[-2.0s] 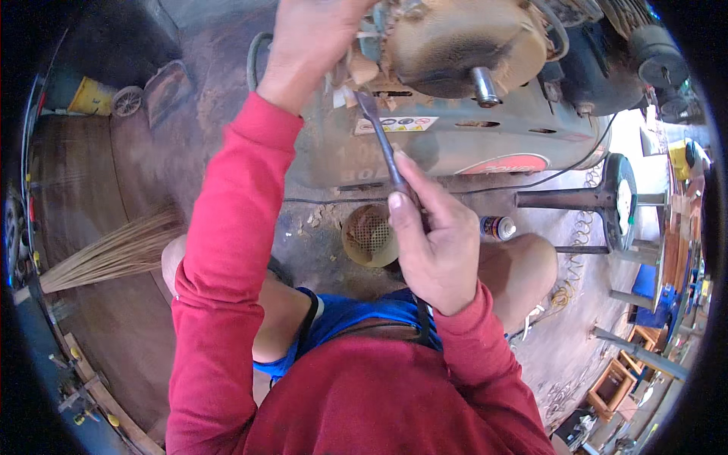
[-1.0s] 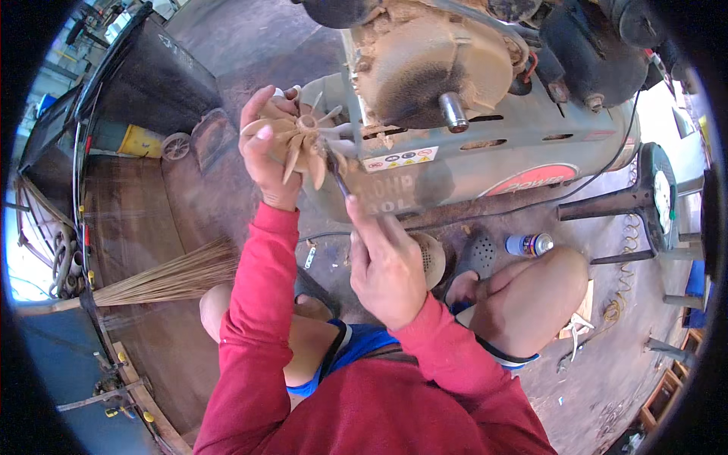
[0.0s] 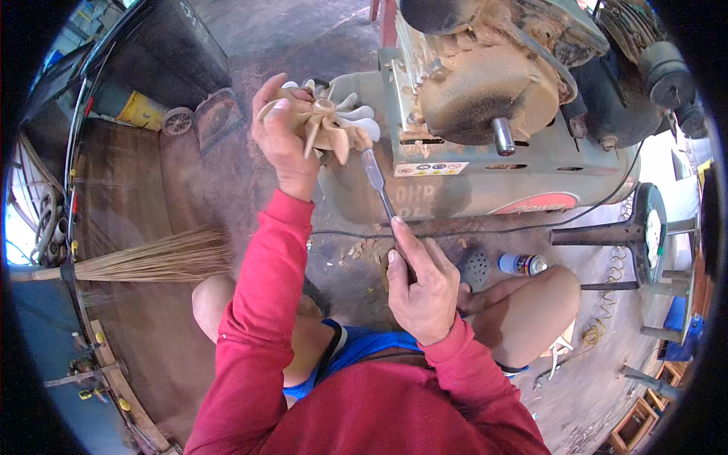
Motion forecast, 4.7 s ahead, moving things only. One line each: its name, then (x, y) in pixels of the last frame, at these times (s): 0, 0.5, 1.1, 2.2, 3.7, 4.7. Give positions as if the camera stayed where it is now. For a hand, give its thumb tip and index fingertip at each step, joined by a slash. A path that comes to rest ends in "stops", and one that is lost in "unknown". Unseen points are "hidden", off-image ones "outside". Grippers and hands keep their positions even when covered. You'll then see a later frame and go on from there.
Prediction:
dusty white plastic fan impeller: (320, 118) (324, 115) (322, 117) (313, 124) (370, 193) (340, 190)
metal chisel with dark handle: (387, 205) (393, 200) (401, 202) (375, 205) (431, 228) (404, 223)
left hand: (278, 103)/(286, 77) (287, 102)/(287, 78) (273, 104)/(286, 78) (262, 122)/(277, 85) (364, 225)/(364, 192) (328, 226)/(307, 197)
right hand: (393, 260)/(396, 219) (396, 249)/(400, 205) (416, 251)/(409, 216) (394, 253)/(392, 213) (433, 262)/(436, 234) (409, 265)/(415, 230)

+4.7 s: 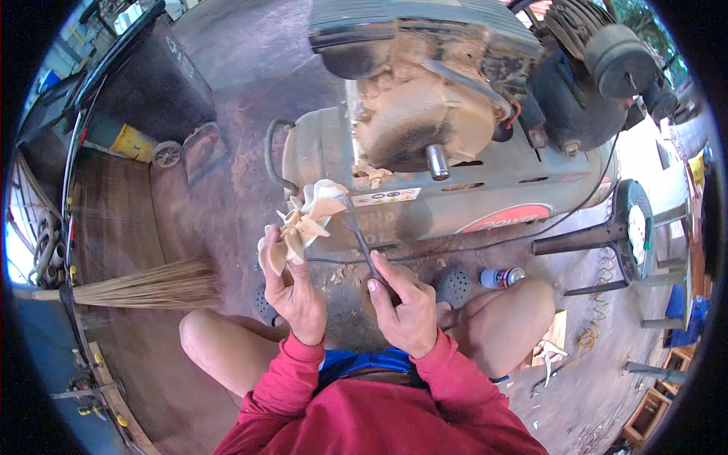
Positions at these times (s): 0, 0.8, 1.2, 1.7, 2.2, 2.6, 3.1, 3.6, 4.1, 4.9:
dusty white plastic fan impeller: (305, 221) (327, 244) (261, 251) (306, 270) (267, 260) (290, 261) (272, 261) (258, 259) (281, 256) (284, 254)
metal chisel with dark handle: (364, 248) (343, 199) (334, 249) (331, 210) (324, 261) (328, 256) (352, 256) (405, 231) (341, 262) (335, 259)
left hand: (295, 254)/(277, 229) (298, 267)/(289, 255) (262, 273)/(245, 274) (296, 291)/(283, 296) (275, 286)/(255, 291) (295, 296)/(284, 297) (270, 279)/(256, 281) (263, 281)/(250, 280) (292, 285)/(275, 285) (289, 285)/(276, 284)
right hand: (373, 286)/(374, 254) (358, 244)/(354, 212) (363, 284)/(349, 255) (344, 259)/(339, 225) (348, 298)/(334, 268) (347, 289)/(337, 254) (382, 291)/(366, 261) (412, 271)/(406, 241) (360, 303)/(353, 272) (352, 299)/(346, 269)

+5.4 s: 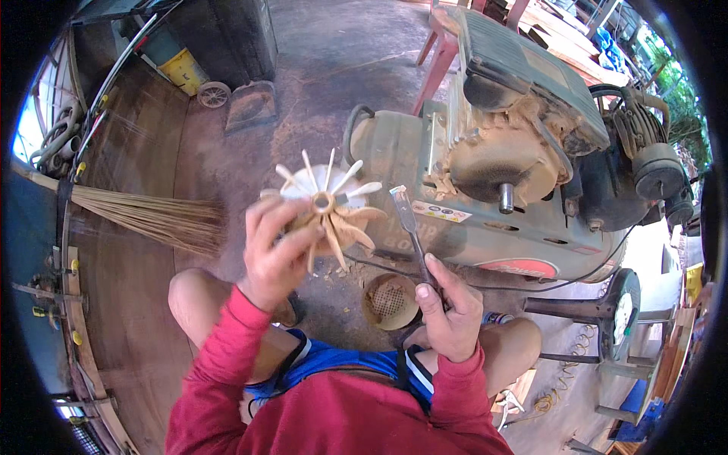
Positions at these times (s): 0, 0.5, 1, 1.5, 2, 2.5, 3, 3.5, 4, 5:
dusty white plastic fan impeller: (324, 207) (360, 168) (358, 169) (351, 157) (356, 158) (364, 160) (364, 157) stops
metal chisel with dark handle: (419, 250) (406, 254) (394, 250) (386, 243) (378, 236) (385, 230) (389, 249) (385, 241) stops
left hand: (311, 233)/(314, 224) (329, 185)/(340, 178) (320, 178)/(337, 168) (340, 151)/(334, 152) (334, 130)/(341, 127) (346, 132)/(339, 130) (345, 130)/(337, 128) stops
right hand: (424, 289)/(430, 258) (417, 290)/(422, 259) (397, 276)/(404, 255) (397, 276)/(398, 248) (391, 274)/(385, 242) (397, 262)/(392, 230) (401, 285)/(397, 254) (398, 275)/(394, 245) stops

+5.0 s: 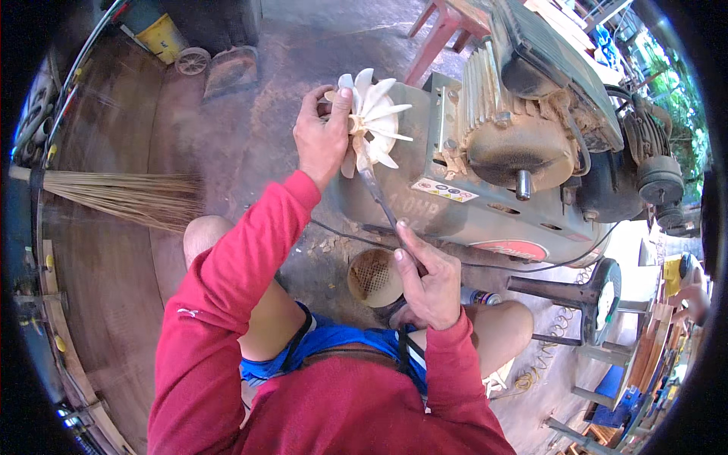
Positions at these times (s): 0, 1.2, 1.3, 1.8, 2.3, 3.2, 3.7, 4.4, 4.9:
dusty white plastic fan impeller: (364, 123) (369, 120) (371, 130) (369, 132) (368, 129) (365, 138) (343, 160) (339, 130) (335, 133)
metal chisel with dark handle: (389, 215) (400, 212) (401, 212) (405, 199) (417, 200) (408, 209) (395, 221) (423, 225) (422, 232)
left hand: (345, 91)/(329, 90) (351, 103)/(336, 97) (356, 109)/(341, 100) (359, 110)/(347, 97) (354, 105)/(342, 97) (364, 133)/(367, 87) (306, 133)/(328, 106) (291, 98)/(314, 97) (281, 95)/(324, 92)
right hand: (403, 251)/(402, 222) (410, 249)/(411, 221) (412, 249)/(414, 220) (421, 233)/(415, 206) (425, 242)/(422, 213) (418, 249)/(422, 221) (407, 257)/(409, 227) (431, 272)/(432, 239) (434, 283)/(436, 247)

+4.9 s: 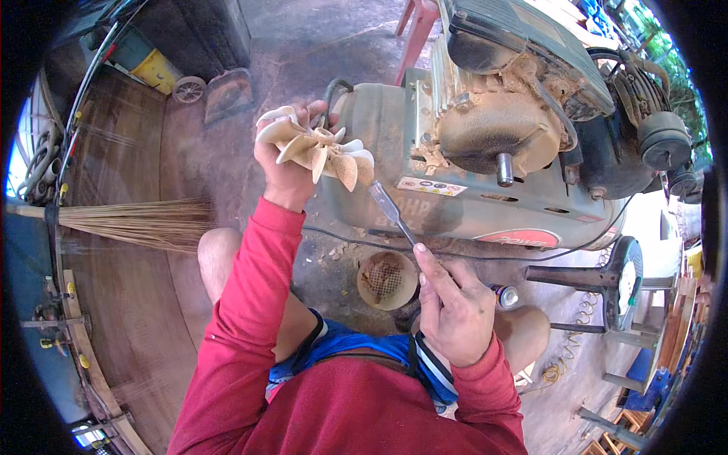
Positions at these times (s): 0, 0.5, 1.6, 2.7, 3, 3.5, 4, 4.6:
dusty white plastic fan impeller: (315, 144) (314, 141) (308, 157) (322, 150) (333, 143) (345, 155) (351, 137) (355, 128)
metal chisel with dark handle: (407, 232) (402, 223) (363, 222) (406, 224) (408, 223) (423, 234) (422, 233) (425, 214)
left hand: (258, 116)/(298, 107) (264, 111)/(297, 105) (264, 130)/(298, 112) (280, 129)/(307, 116) (312, 126)/(315, 115) (321, 120)/(326, 113) (328, 109)/(328, 100) (329, 92)/(341, 81)
right hand: (426, 283)/(420, 247) (422, 272)/(413, 233) (379, 273)/(374, 233) (415, 272)/(417, 237) (415, 268)/(420, 233) (424, 278)/(434, 248) (422, 275)/(431, 245) (432, 256)/(433, 228)

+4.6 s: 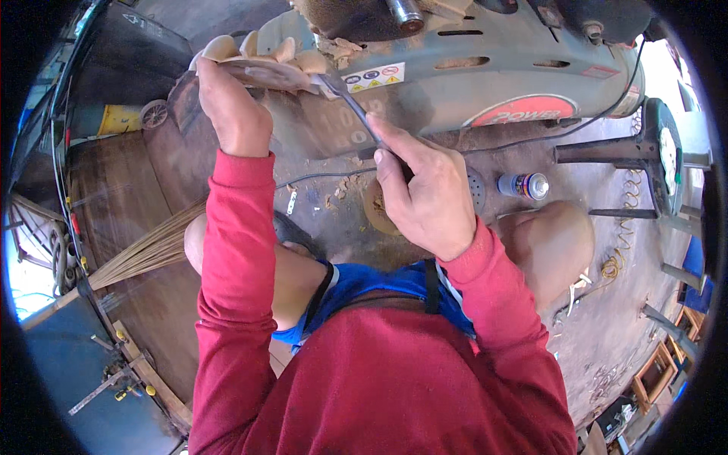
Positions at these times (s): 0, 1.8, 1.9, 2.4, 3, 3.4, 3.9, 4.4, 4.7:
dusty white plastic fan impeller: (262, 66) (295, 149) (295, 148) (293, 159) (259, 177) (259, 175) (255, 181) (266, 177) (266, 180)
metal chisel with dark handle: (362, 115) (372, 153) (375, 156) (359, 162) (314, 133) (313, 163) (322, 164) (323, 159) (339, 161)
left hand: (213, 52)/(226, 35) (264, 170)/(268, 155) (267, 166)/(273, 149) (268, 181)/(281, 149) (244, 206)/(252, 171) (243, 205)/(251, 168) (236, 212)/(246, 174) (251, 208)/(263, 170) (249, 204)/(265, 165)
right hand: (392, 161)/(380, 127) (396, 194)/(383, 161) (397, 196)/(386, 165) (382, 202)/(373, 169) (345, 178)/(322, 145) (342, 201)/(317, 171) (354, 202)/(334, 174) (351, 196)/(330, 167) (368, 193)/(350, 168)

